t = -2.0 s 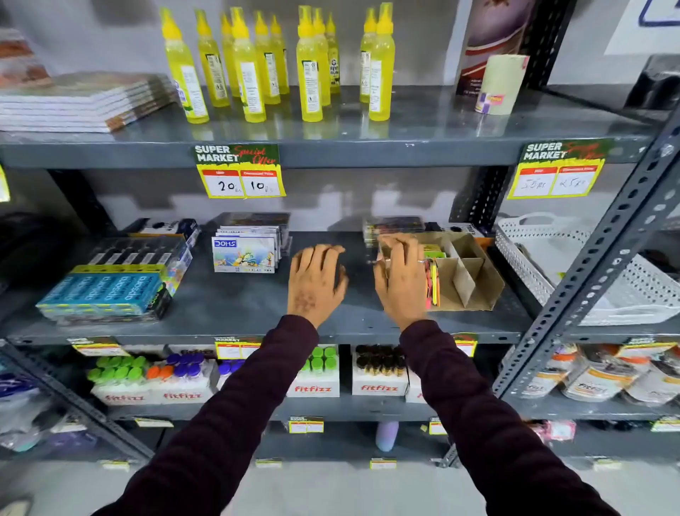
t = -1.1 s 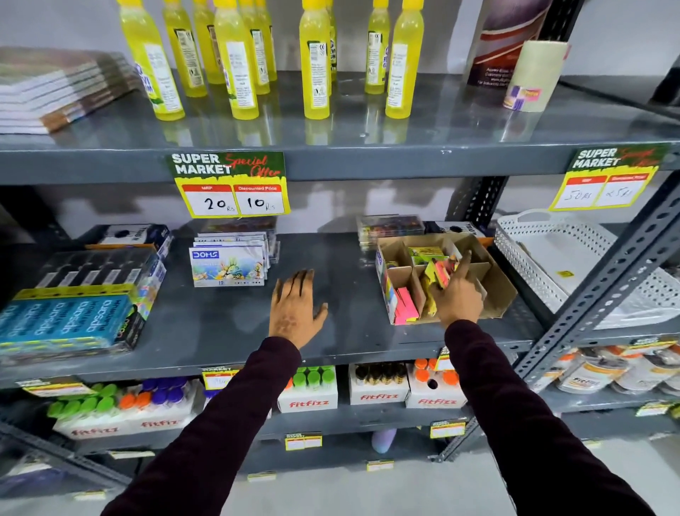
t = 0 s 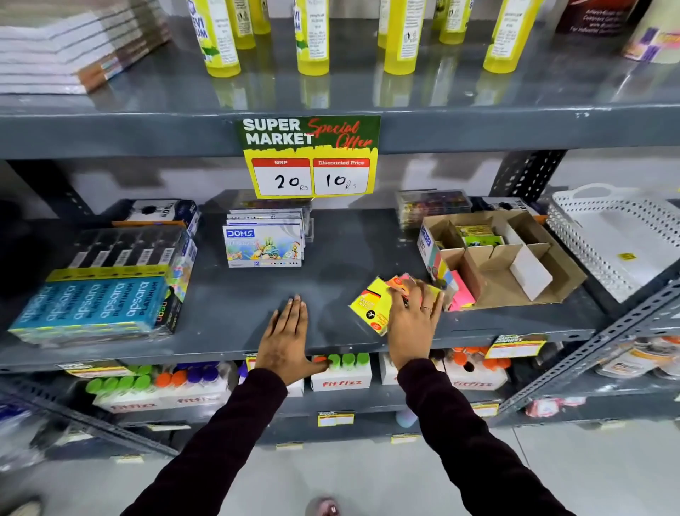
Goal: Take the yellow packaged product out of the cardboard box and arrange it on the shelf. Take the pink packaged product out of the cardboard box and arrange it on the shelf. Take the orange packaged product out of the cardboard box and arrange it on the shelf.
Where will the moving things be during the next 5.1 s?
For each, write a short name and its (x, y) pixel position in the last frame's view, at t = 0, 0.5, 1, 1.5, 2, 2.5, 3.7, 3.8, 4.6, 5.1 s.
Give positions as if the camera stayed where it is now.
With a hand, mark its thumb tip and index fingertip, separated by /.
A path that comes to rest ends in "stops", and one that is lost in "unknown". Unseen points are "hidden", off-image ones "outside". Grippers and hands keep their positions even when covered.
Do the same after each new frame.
yellow sticky note pack: (374, 305) (364, 277) (351, 260) (357, 263) (357, 263) (357, 263) (357, 263) (357, 263) (357, 263) hidden
yellow sticky note pack: (430, 295) (428, 297) (428, 297) (428, 297) (428, 297) (428, 297) (428, 297) (428, 297) (398, 296) (351, 257)
pink sticky note pack: hidden (361, 307) (361, 306) (362, 298) (314, 297) (318, 290) (318, 290) (318, 290) hidden hidden
pink sticky note pack: hidden hidden hidden hidden (414, 294) hidden (383, 293) (360, 281) (315, 286) (315, 286)
orange sticky note pack: (402, 287) (401, 290) (400, 294) (400, 294) (400, 294) (381, 297) (342, 315) stops
left hand: (331, 360)/(301, 300) (331, 362)/(299, 309) (329, 361)/(300, 306) (329, 358)/(296, 298) (313, 359)/(283, 314) (321, 355)/(286, 303) (323, 362)/(285, 308) (324, 358)/(285, 305) (326, 354)/(285, 308) (324, 355)/(287, 313)
right hand: (397, 309)/(396, 293) (356, 284)/(383, 273) (338, 264)/(371, 255) (354, 314)/(382, 286) (302, 320)/(338, 309) (368, 317)/(400, 285) (369, 310)/(400, 281) (349, 300)/(381, 273) (397, 319)/(413, 285) (340, 271)/(371, 261)

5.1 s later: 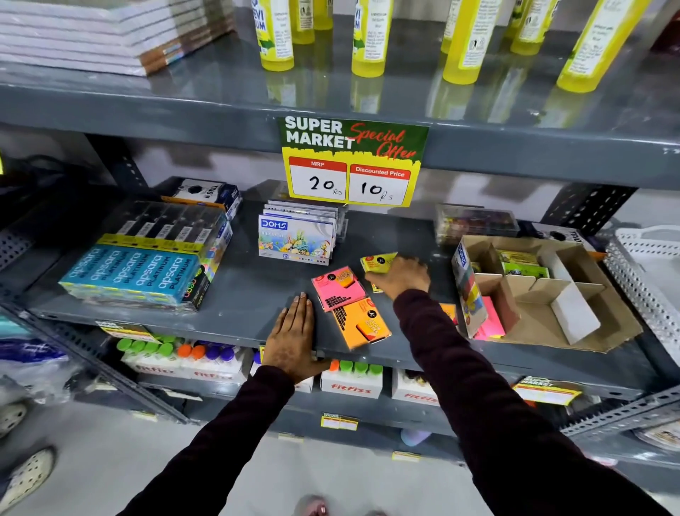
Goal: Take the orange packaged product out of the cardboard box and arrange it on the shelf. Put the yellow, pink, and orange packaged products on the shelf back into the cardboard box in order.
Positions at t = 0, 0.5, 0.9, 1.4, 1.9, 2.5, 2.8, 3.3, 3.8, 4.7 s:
yellow sticky note pack: (379, 265) (386, 273) (386, 273) (386, 273) (386, 273) (386, 273) (386, 273) (383, 271) (429, 266) (537, 318)
orange sticky note pack: (447, 313) (419, 311) (399, 309) (355, 319) (472, 292) (525, 312) (512, 334) (529, 323) (529, 323) hidden
left hand: (336, 359)/(307, 310) (334, 357)/(306, 299) (335, 359)/(306, 300) (335, 358)/(305, 299) (331, 378)/(311, 318) (335, 373)/(311, 316) (335, 374)/(310, 316) (338, 374)/(314, 316) (335, 373)/(312, 317) (337, 366)/(311, 310)
right hand: (366, 277)/(399, 272) (398, 319)/(433, 306) (381, 324)/(418, 304) (340, 338)/(365, 311) (451, 310)/(497, 286) (520, 318)/(528, 310) (523, 308)/(518, 304) (370, 291)/(398, 271) (423, 285)/(465, 267) (494, 285)/(499, 281)

